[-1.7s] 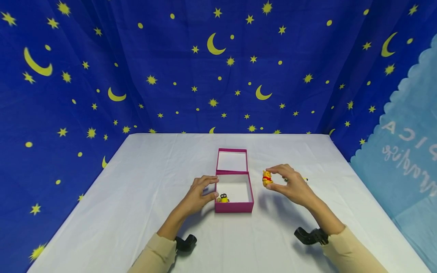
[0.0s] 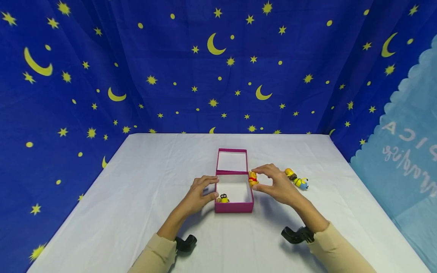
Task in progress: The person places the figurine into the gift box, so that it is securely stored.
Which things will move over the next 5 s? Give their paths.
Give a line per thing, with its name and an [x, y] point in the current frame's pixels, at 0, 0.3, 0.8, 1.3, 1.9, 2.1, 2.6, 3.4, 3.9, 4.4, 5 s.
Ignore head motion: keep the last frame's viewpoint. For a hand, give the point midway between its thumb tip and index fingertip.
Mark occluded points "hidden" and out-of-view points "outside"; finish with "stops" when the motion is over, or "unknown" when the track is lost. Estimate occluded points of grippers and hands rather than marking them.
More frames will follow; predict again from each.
Winnie the Pooh figurine: [253, 179] [250, 180] [246, 182] [244, 184] [241, 187] [240, 188] [240, 190] [239, 192] [238, 193] stops
right hand: [251, 179] [248, 181] [244, 182] [241, 184] [238, 188] [237, 188] [237, 190] [236, 192] [235, 194] [236, 196] [237, 197]

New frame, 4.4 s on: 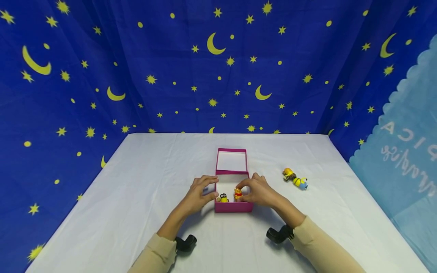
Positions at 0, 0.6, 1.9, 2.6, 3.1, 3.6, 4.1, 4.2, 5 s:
right hand: [236, 196] [237, 197] [237, 199] [236, 198] [235, 197] [239, 192] [248, 185] [250, 185] [263, 179]

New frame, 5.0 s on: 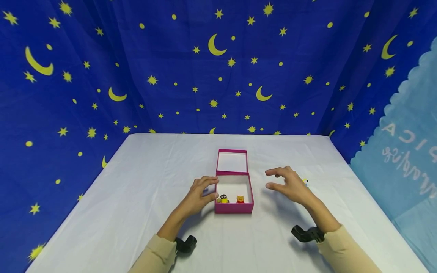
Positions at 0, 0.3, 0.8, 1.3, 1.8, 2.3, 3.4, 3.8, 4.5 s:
right hand: [264, 180] [270, 178] [279, 176] [288, 175] [292, 175] [296, 176] [305, 176] [307, 178] [308, 182]

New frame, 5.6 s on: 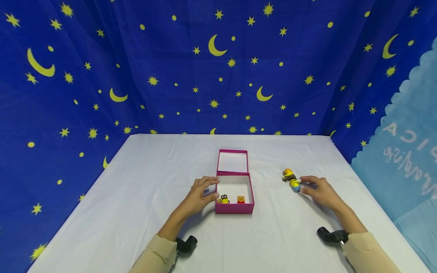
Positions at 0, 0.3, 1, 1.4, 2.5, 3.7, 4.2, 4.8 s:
minion figurine in light blue overalls: [296, 185] [294, 185] [295, 186] [291, 187] [287, 185] [276, 181] [269, 180] [259, 178]
right hand: [299, 184] [296, 184] [292, 185] [289, 186] [285, 185] [275, 181] [268, 179] [258, 177]

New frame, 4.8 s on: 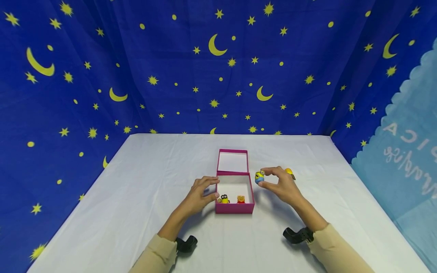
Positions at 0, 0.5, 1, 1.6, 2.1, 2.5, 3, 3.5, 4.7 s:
minion figurine in light blue overalls: [259, 177] [252, 177] [245, 178] [239, 178] [234, 179] [232, 180] [230, 180] [227, 183] [224, 190]
right hand: [258, 177] [250, 177] [244, 177] [237, 178] [233, 179] [230, 180] [229, 181] [225, 184] [226, 189]

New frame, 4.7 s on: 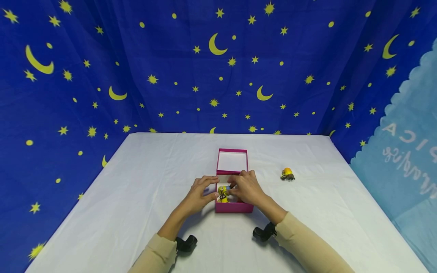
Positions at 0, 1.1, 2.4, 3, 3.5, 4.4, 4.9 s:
right hand: [226, 188] [224, 188] [225, 192] [220, 186] [220, 188] [225, 191] [226, 199]

